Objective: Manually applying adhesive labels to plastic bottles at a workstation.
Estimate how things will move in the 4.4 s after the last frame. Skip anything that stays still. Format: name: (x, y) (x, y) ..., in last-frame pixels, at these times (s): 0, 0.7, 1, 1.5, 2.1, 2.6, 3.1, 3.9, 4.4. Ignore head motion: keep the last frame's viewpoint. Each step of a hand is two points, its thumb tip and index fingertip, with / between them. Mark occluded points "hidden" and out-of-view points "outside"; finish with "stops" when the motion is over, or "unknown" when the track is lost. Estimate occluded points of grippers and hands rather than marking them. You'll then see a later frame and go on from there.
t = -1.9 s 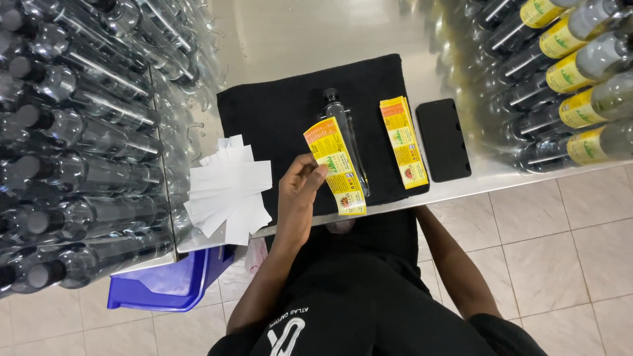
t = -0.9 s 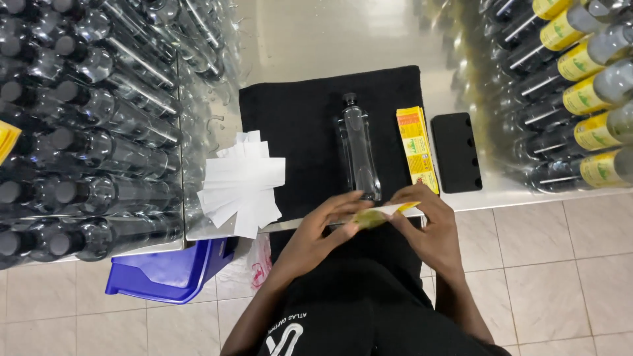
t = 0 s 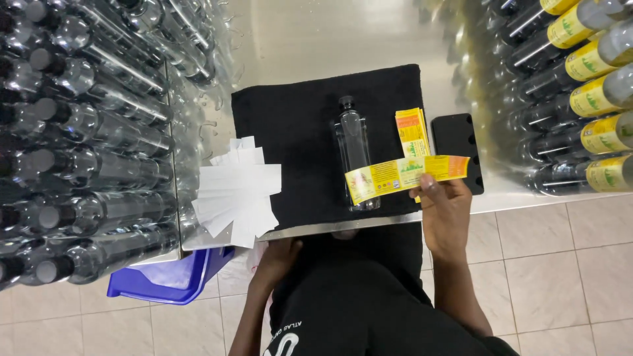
yellow adhesive label: (405, 173) (373, 184) (369, 166) (363, 145) (362, 143) stops
left hand: (303, 241)/(297, 229) (346, 189)/(344, 182) (342, 168)/(338, 165) (336, 143)/(329, 131) (335, 141)/(331, 130) (335, 141)/(331, 130) (335, 139)/(332, 130) (336, 140)/(334, 136) (340, 142)/(325, 124)
right hand: (424, 177)/(428, 167) (392, 181)/(396, 177) (385, 154)/(390, 163) (379, 140)/(387, 145) (379, 137)/(385, 144) (378, 136)/(385, 144) (378, 136)/(385, 142) (377, 136)/(383, 145) (367, 142)/(375, 146)

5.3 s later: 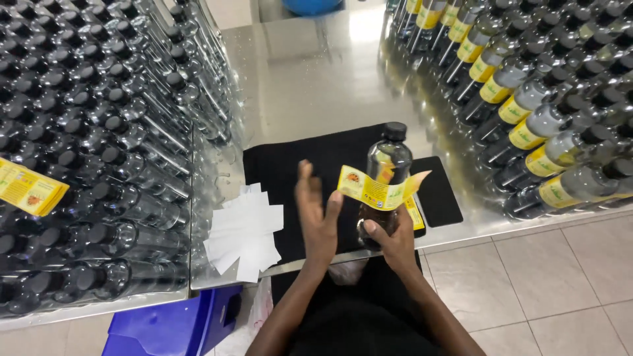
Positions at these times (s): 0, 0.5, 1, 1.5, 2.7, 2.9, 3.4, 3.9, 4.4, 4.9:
clear plastic bottle with black cap: (384, 185) (383, 189) (358, 205) (356, 199) (352, 200) (351, 198) (354, 203) (356, 204) stops
yellow adhesive label: (381, 194) (384, 204) (366, 218) (363, 212) (357, 209) (359, 207) (359, 205) (363, 205) stops
left hand: (339, 195)/(308, 165) (354, 192)/(359, 187) (337, 182)/(352, 187) (330, 189)/(339, 157) (390, 217)/(361, 180) (368, 192)/(354, 167) (391, 209)/(364, 179) (391, 208)/(363, 174) (367, 195)/(363, 181) (409, 209)/(372, 180)
right hand: (369, 223)/(380, 195) (355, 219)/(386, 194) (348, 229)/(374, 198) (349, 232)/(366, 204) (356, 237)/(375, 210) (354, 230)/(376, 203) (361, 229)/(385, 203) (366, 228)/(393, 208) (370, 226)/(394, 208) (370, 224)/(398, 210)

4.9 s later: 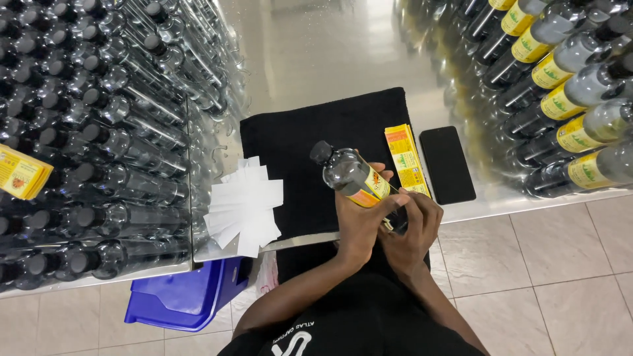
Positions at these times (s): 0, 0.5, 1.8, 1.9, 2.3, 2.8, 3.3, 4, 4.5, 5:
clear plastic bottle with black cap: (361, 186) (365, 181) outside outside outside hidden hidden hidden hidden hidden
yellow adhesive label: (368, 192) (366, 193) outside outside outside hidden hidden hidden hidden hidden
clear plastic bottle with black cap: hidden hidden (189, 72) (189, 72) (189, 72) (189, 72) (238, 66) (335, 157) (337, 152) (337, 152)
left hand: (413, 199)/(375, 162) (380, 209)/(360, 168) (302, 215)/(291, 212) (310, 218)/(293, 213) (312, 217)/(295, 207) (311, 220)/(290, 211) (292, 222)/(268, 214) (320, 184)/(308, 164) (326, 179)/(315, 160) (324, 177)/(316, 162)
right hand: (372, 208)/(403, 194) (360, 223)/(376, 185) outside outside outside (204, 104)/(219, 63) (225, 93)/(257, 61) (323, 164)/(352, 164) (345, 166)/(364, 162) (402, 179)/(409, 174)

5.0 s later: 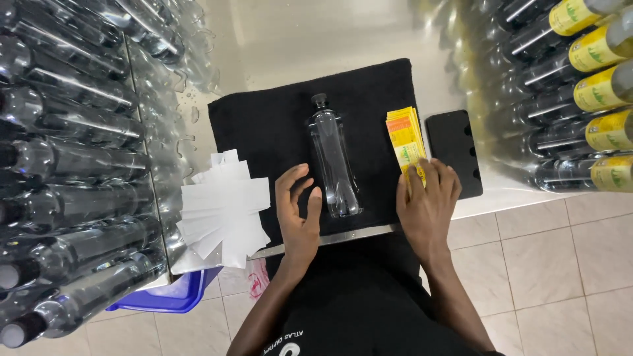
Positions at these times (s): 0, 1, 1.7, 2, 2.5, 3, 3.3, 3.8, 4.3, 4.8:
yellow adhesive label: (407, 146) (411, 158) (406, 193) (398, 206) (393, 224) (394, 232) (403, 234) (373, 242) (420, 198) (335, 209)
white label backing strip: hidden hidden hidden hidden (339, 181) (381, 249) (400, 207) (366, 221) (232, 192) (229, 197)
left hand: (317, 189)/(306, 169) (368, 193)/(367, 168) (388, 192)/(387, 178) (386, 197)/(383, 185) (313, 178)/(302, 161) (374, 220)/(361, 195) (382, 286)/(393, 227) (350, 237)/(373, 222) (174, 198)/(169, 185) (309, 194)/(319, 170)
right hand: (402, 176)/(411, 170) (415, 177)/(418, 179) (393, 199)/(407, 186) (389, 204)/(395, 190) (406, 235)/(409, 224) (410, 210)/(414, 205) (426, 225)/(425, 220) (381, 242)/(378, 227) (477, 203)/(473, 192) (370, 246)/(353, 250)

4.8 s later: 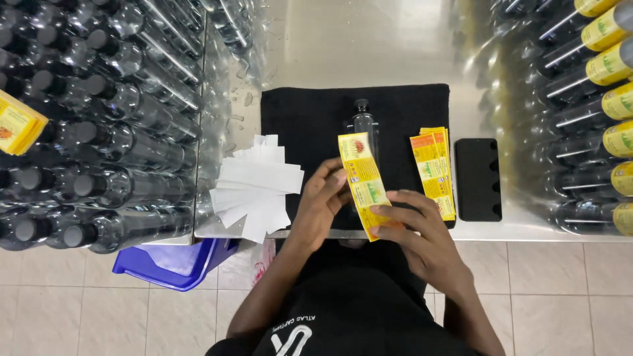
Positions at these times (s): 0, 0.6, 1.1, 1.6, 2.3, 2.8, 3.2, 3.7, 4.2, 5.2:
clear plastic bottle with black cap: (365, 133) (365, 133) (365, 133) (365, 133) (365, 133) (365, 133) (365, 133) (365, 133) (365, 133) (407, 162)
yellow adhesive label: (367, 185) (372, 175) (374, 175) (375, 145) (373, 143) (372, 143) (372, 143) (373, 143) (369, 144) (411, 182)
left hand: (342, 174)/(352, 160) (345, 175)/(344, 165) (349, 171)/(346, 168) (349, 141)/(346, 132) (348, 140)/(346, 132) (348, 139)/(345, 132) (347, 140)/(344, 130) (349, 139)/(348, 134) (353, 141)/(348, 139) (383, 184)/(388, 177)
right hand: (390, 230)/(374, 230) (411, 227)/(392, 205) (393, 168)/(398, 175) (390, 142)/(393, 150) (390, 141)/(390, 149) (389, 140)/(389, 148) (388, 140)/(389, 149) (387, 143)/(390, 150) (378, 144)/(384, 150) (377, 203)/(407, 175)

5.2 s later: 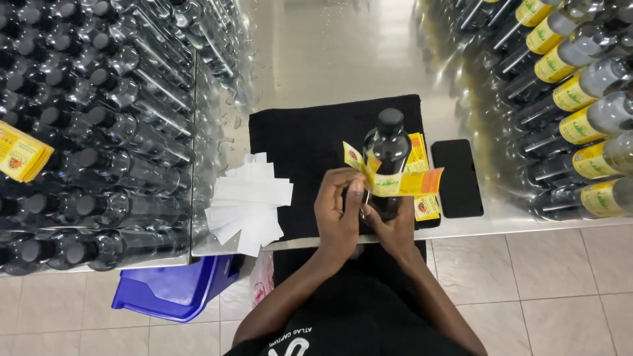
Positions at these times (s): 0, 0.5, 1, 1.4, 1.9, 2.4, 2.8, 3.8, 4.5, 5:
clear plastic bottle with black cap: (385, 165) (349, 195) (348, 194) (351, 188) (364, 192) (365, 191) (365, 185) (358, 185) (485, 55) (502, 16)
yellow adhesive label: (388, 182) (364, 216) (365, 216) (366, 188) (368, 196) (368, 197) (367, 192) (367, 193) (480, 61) (499, 19)
left hand: (358, 182)/(363, 176) (327, 170)/(346, 169) (312, 173)/(359, 156) (365, 182)/(324, 136) (393, 204)/(371, 165) (392, 202)/(375, 163) (398, 205)/(376, 160) (378, 173)/(359, 155) (392, 203)/(358, 153) (328, 204)/(310, 184)
right hand: (362, 207)/(387, 178) (350, 218)/(378, 187) (348, 223)/(372, 198) (370, 218)/(367, 195) (367, 222)/(357, 204) (369, 224)/(377, 211) (366, 218)/(386, 197) (359, 217)/(389, 193) (452, 88)/(484, 71) (470, 43)/(508, 28)

